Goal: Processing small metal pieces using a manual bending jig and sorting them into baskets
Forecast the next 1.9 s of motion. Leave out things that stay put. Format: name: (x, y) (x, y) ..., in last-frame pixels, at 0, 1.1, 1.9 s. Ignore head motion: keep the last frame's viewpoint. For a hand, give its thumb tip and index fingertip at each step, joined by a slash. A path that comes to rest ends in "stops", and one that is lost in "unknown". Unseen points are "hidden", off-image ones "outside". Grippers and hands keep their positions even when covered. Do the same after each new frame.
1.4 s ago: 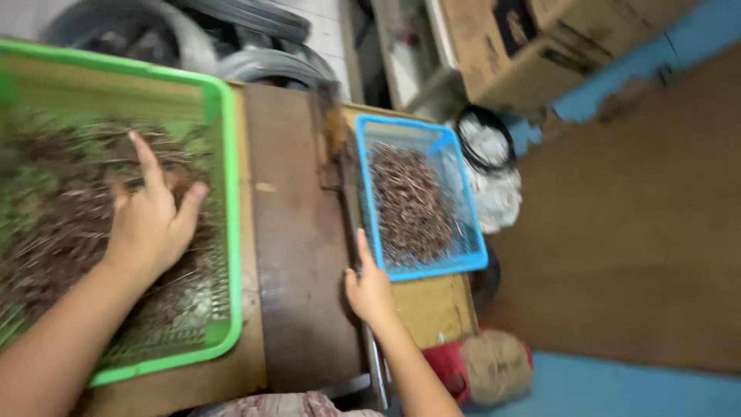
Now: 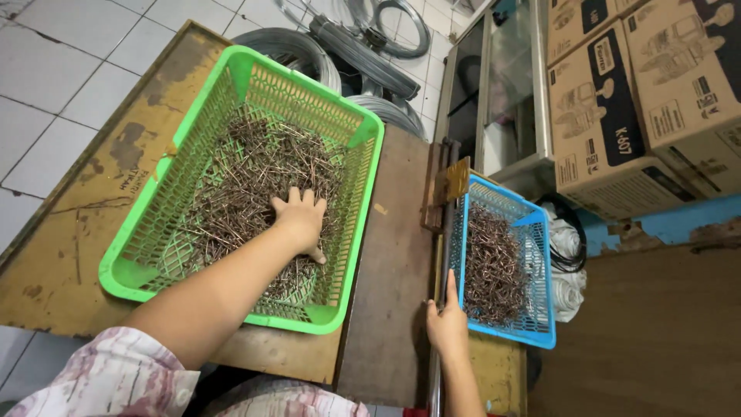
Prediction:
left hand: (327, 266)/(321, 201) (306, 230)/(323, 203) (313, 195)/(327, 171)

